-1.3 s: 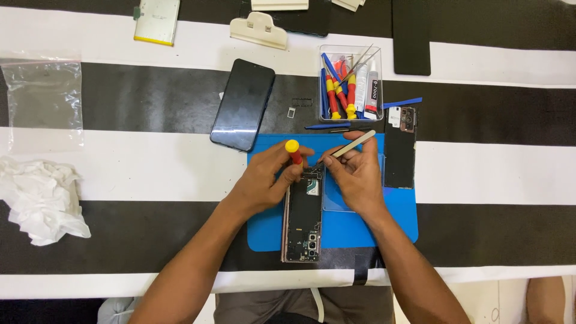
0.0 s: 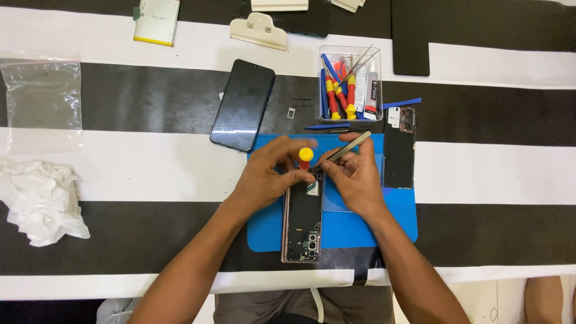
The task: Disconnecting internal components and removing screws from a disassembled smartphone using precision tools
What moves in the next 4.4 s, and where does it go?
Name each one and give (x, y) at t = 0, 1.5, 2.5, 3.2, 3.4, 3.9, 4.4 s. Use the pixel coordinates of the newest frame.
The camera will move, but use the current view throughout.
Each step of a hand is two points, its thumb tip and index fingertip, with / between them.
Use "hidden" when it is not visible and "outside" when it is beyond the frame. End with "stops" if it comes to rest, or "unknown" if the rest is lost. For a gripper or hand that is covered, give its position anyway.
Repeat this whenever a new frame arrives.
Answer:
red and yellow precision screwdriver: (305, 163) (298, 161) (290, 154) (297, 162) stops
metal tweezers: (344, 150) (338, 158) stops
left hand: (314, 176)/(313, 147) (312, 170)/(313, 160) (305, 161)/(303, 154) (309, 167)/(308, 163) stops
right hand: (323, 162)/(340, 136) (318, 170)/(334, 155) stops

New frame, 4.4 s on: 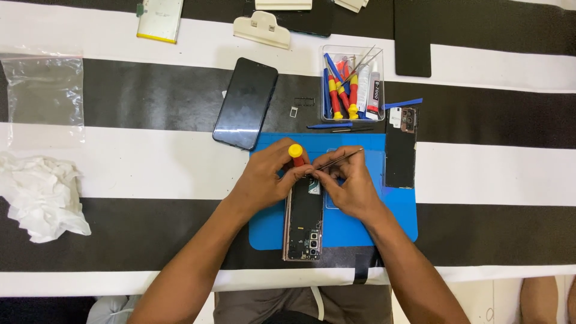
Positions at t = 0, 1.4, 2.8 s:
metal tweezers: (337, 160) (332, 151) (323, 145)
right hand: (318, 170)/(333, 156) (317, 166)/(323, 150) (314, 160)/(309, 161)

